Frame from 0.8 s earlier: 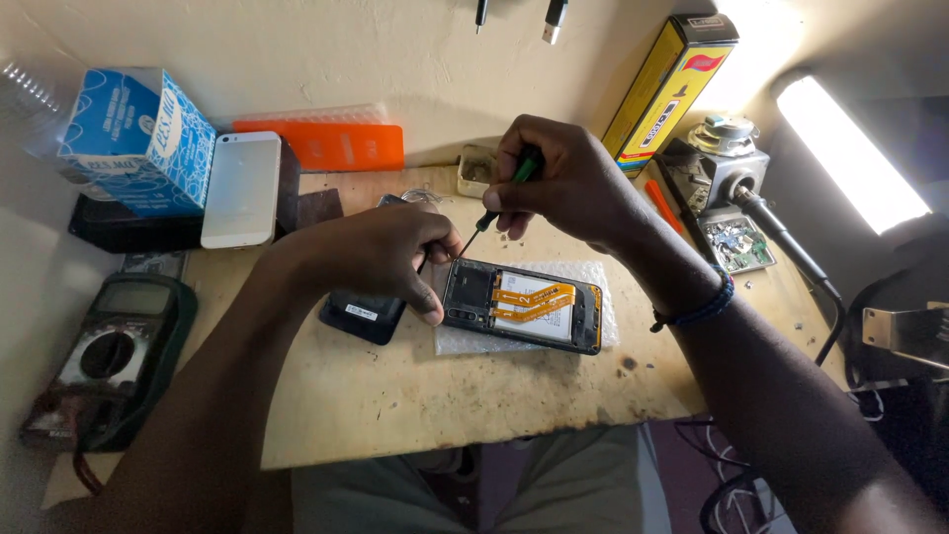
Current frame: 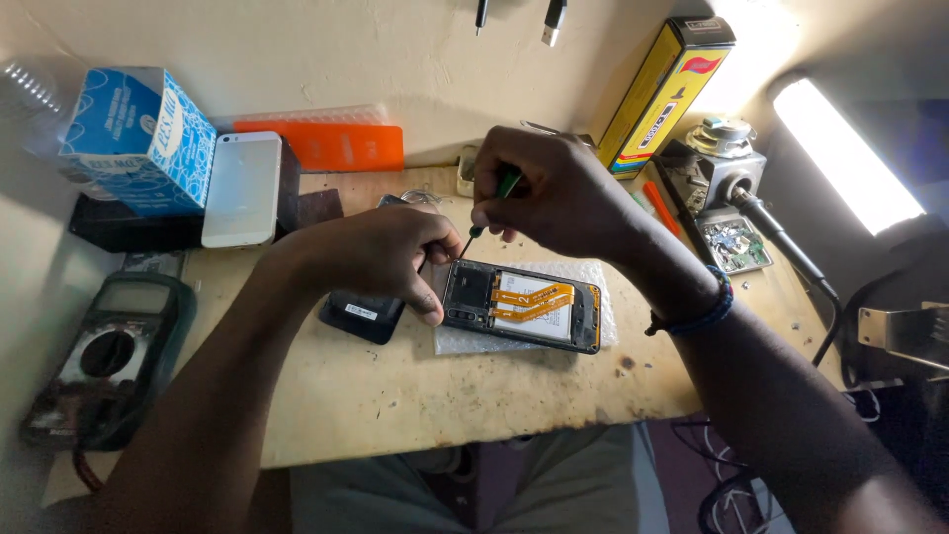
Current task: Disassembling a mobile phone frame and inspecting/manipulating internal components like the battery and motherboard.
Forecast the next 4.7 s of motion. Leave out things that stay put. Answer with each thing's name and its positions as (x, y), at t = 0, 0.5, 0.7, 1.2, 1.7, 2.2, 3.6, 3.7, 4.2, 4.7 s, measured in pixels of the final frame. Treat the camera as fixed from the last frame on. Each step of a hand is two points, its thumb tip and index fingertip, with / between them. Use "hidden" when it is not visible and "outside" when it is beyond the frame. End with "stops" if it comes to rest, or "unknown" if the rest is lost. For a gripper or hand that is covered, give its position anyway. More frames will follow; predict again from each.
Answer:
green-handled screwdriver: (492, 205) (462, 207) (467, 209) (464, 214) (468, 212) (463, 210) (472, 210) (476, 206) (547, 156) (534, 171)
right hand: (478, 205)/(482, 192) (445, 215)/(442, 199) (445, 218)/(451, 197) (444, 221)/(432, 197) (436, 212)/(447, 183) (433, 215)/(430, 194) (441, 216)/(440, 190) (445, 211)/(453, 175) (534, 162)/(545, 136) (522, 175)/(525, 159)

